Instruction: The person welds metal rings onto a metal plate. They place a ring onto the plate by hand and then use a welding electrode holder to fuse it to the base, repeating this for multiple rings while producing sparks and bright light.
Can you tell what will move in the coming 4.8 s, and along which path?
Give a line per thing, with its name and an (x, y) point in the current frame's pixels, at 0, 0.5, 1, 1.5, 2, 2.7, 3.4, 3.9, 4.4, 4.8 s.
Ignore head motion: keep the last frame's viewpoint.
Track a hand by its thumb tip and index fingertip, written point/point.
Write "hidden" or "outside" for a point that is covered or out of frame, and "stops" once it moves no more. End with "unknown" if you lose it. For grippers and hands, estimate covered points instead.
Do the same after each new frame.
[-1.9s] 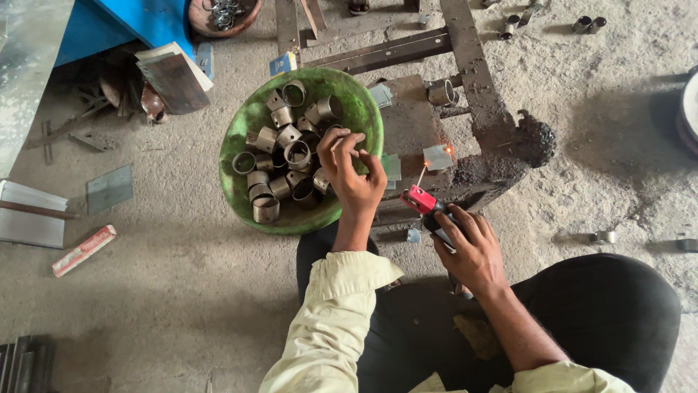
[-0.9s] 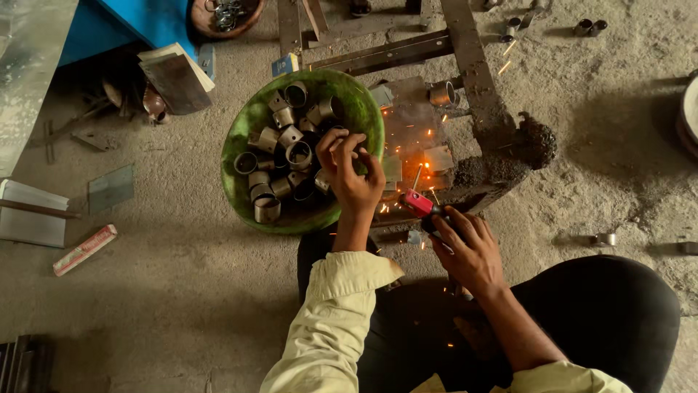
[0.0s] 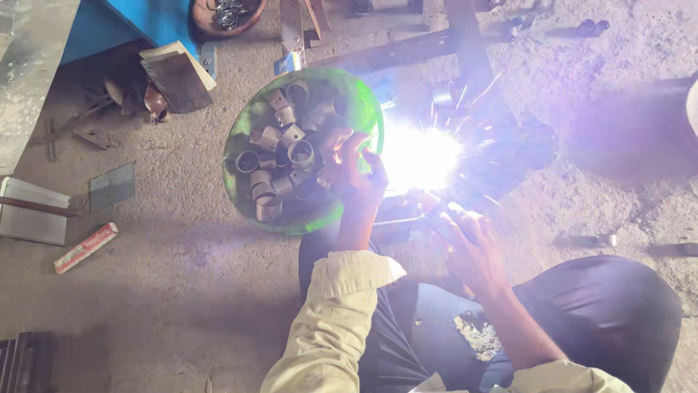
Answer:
red and black electrode holder: (433, 211) (432, 216) (424, 214) (515, 191) (583, 188) (578, 191) (572, 192) (568, 189) (566, 191) (556, 190)
metal ring with welded square plate: (440, 162) (440, 162) (440, 162) (440, 162) (545, 81) hidden hidden hidden hidden hidden
short steel ring: hidden hidden hidden (369, 160) (462, 139) (445, 168) stops
small square metal plate: hidden hidden hidden hidden hidden (402, 174) (413, 178) (412, 171) (419, 174) (418, 175)
left hand: (364, 151)/(364, 134) (361, 152)/(363, 137) (318, 169)/(302, 147) (377, 159)/(375, 153) (465, 154)/(457, 141) (405, 196)/(400, 165) (410, 195)/(402, 169) (414, 185)/(402, 164) stops
right hand: (446, 241)/(442, 218) (439, 240)/(439, 217) (429, 240)/(434, 215) (483, 218)/(532, 197) (535, 209)/(596, 195) (535, 212)/(591, 200) (533, 209)/(581, 200) (530, 207)/(578, 198) (527, 209)/(577, 199) (522, 209)/(570, 198)

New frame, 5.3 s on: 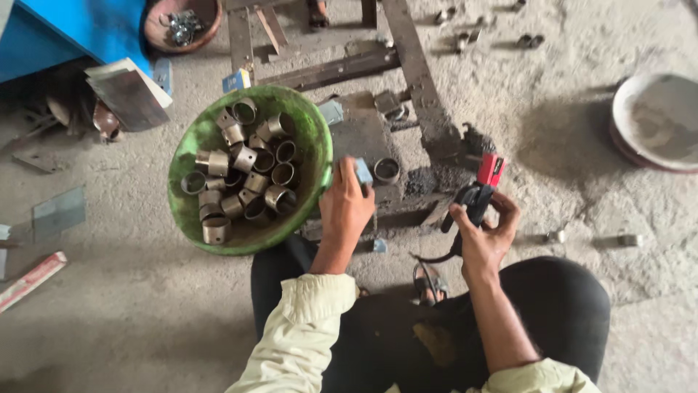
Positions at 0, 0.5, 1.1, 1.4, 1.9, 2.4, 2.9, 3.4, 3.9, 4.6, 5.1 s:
red and black electrode holder: (485, 188) (479, 188) (479, 189) (475, 189) (480, 188) (471, 189) (448, 192) (440, 195) stops
small square metal plate: (362, 171) (367, 179) (392, 163) (380, 159) (396, 169) stops
left hand: (367, 186)/(354, 168) (362, 182)/(348, 160) (392, 176)/(371, 157) (385, 173)/(363, 158) (394, 179)/(377, 161) (393, 179)/(377, 158) (390, 181)/(384, 165) (392, 179)/(379, 160) (392, 181)/(388, 172) (388, 191)/(390, 172) (386, 196)/(388, 174)
right hand: (456, 207)/(495, 193) (451, 208)/(490, 194) (454, 209)/(491, 195) (450, 210)/(486, 196) (460, 209)/(491, 196) (452, 212)/(481, 194) (426, 220)/(461, 195) (418, 222)/(452, 195) stops

